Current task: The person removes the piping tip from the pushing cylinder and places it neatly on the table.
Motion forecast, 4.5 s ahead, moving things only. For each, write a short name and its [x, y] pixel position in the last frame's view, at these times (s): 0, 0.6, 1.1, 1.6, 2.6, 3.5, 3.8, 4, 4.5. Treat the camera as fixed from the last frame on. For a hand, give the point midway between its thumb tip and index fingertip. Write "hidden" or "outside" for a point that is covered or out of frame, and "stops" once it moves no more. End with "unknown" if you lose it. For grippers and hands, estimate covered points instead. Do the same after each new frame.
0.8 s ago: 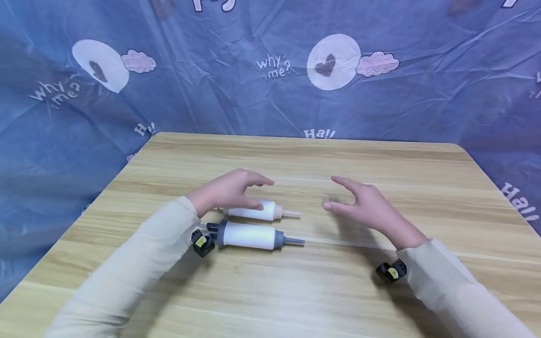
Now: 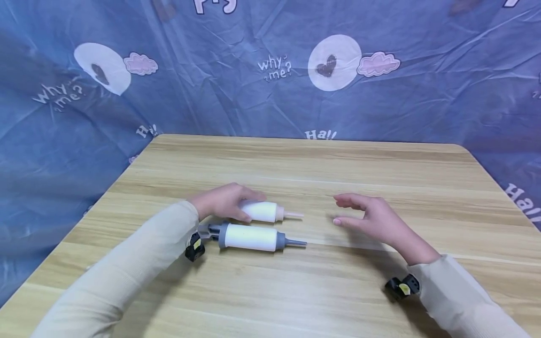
white piping cylinder with pink plunger: [254, 211] [254, 209] [264, 203] [279, 210] [290, 219] [291, 222] [291, 224] [292, 222] [293, 218]
pink screw ring: [280, 214] [280, 211] [292, 205] [310, 212] [323, 220] [323, 224] [323, 224] [324, 223] [326, 217]
thin pink piping tip: [294, 216] [293, 213] [308, 206] [325, 213] [335, 221] [335, 226] [335, 226] [335, 225] [342, 218]
left hand: [262, 211] [263, 211] [273, 205] [291, 210] [301, 219] [301, 223] [301, 225] [301, 224] [303, 221]
right hand: [340, 210] [339, 212] [337, 212] [328, 212] [320, 226] [322, 232] [323, 234] [322, 230] [326, 219]

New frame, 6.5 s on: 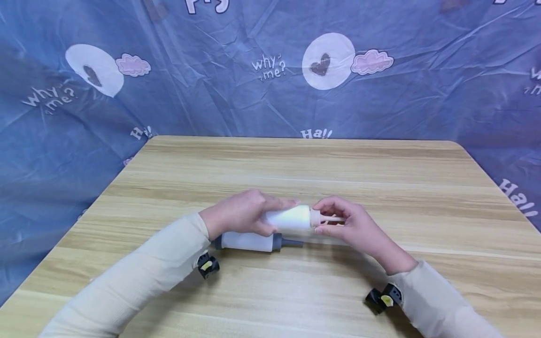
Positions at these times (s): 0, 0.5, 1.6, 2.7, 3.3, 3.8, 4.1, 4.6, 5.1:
white piping cylinder with pink plunger: [283, 218] [285, 217] [283, 214] [284, 216] [283, 212] [268, 202] [260, 204] [255, 208] [253, 212]
left hand: [292, 219] [294, 220] [292, 218] [293, 219] [292, 215] [274, 206] [265, 208] [261, 212] [261, 214]

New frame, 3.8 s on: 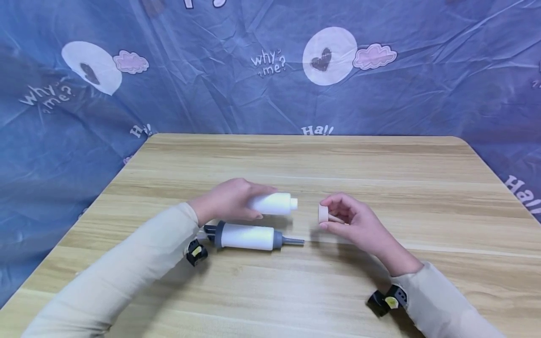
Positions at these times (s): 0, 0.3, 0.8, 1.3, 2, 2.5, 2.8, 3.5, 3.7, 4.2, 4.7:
white piping cylinder with pink plunger: [266, 204] [259, 206] [254, 209] [253, 211] [249, 210] stops
pink screw ring: [323, 214] [323, 215] [323, 216] [322, 218] [320, 218] [316, 217] [315, 219] [313, 218] [310, 216] stops
thin pink piping tip: [336, 219] [336, 220] [336, 221] [334, 223] [330, 223] [329, 223] [328, 223] [325, 223] [325, 222] [323, 216] [318, 217]
left hand: [274, 206] [265, 207] [262, 211] [262, 213] [283, 210] [312, 218] [317, 221] [317, 221] [314, 219] stops
right hand: [327, 217] [327, 218] [327, 219] [326, 222] [325, 222] [323, 222] [322, 225] [325, 222] [329, 226] [339, 219] [328, 220]

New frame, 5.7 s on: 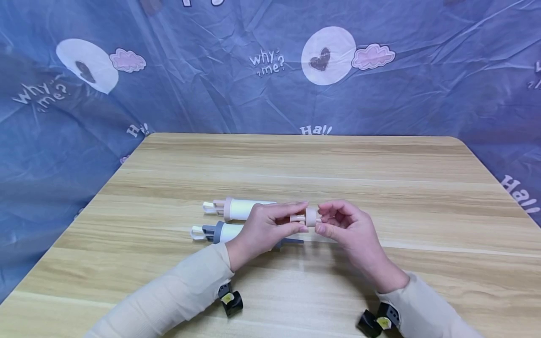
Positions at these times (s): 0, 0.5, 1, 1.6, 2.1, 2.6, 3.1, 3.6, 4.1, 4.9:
pink screw ring: [311, 217] [318, 216] [349, 205] [385, 207] [385, 211] [382, 216] [378, 216] stops
thin pink piping tip: [299, 219] [307, 218] [325, 214] [352, 209] [357, 212] [351, 215] [348, 216] [348, 216] [336, 217] [336, 217]
left hand: [313, 218] [320, 217] [332, 213] [356, 212] [361, 216] [354, 217] [352, 217] [351, 217] [362, 208] [285, 210]
right hand: [323, 220] [322, 217] [355, 205] [387, 204] [387, 209] [383, 215] [381, 216] [380, 216] [375, 202] [347, 210]

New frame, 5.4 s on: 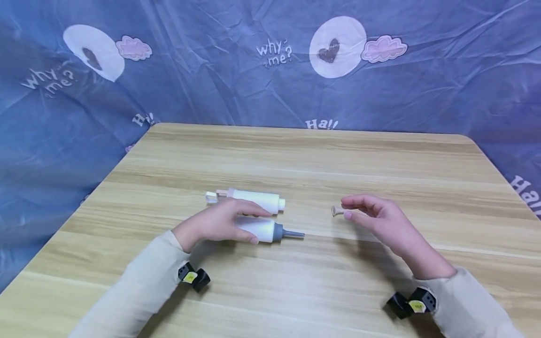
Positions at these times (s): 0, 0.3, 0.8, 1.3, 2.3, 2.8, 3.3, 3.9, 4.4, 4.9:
white piping cylinder with gray ends: [252, 229] [252, 229] [253, 228] [256, 228] [285, 223] [288, 227] [290, 232] [291, 235] [288, 231] [286, 229]
left hand: [269, 230] [268, 232] [270, 235] [275, 232] [307, 227] [309, 230] [311, 236] [314, 242] [309, 238] [306, 234]
right hand: [349, 209] [349, 210] [348, 212] [346, 214] [323, 225] [322, 230] [328, 241] [330, 249] [322, 238] [323, 234]

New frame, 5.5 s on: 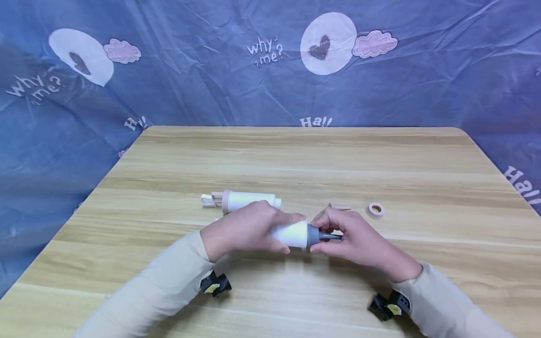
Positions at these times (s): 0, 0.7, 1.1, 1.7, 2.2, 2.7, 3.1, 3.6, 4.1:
right hand: [319, 241] [315, 226] [315, 232] [317, 234] [314, 231] [313, 231] [313, 230] [317, 228] [316, 235]

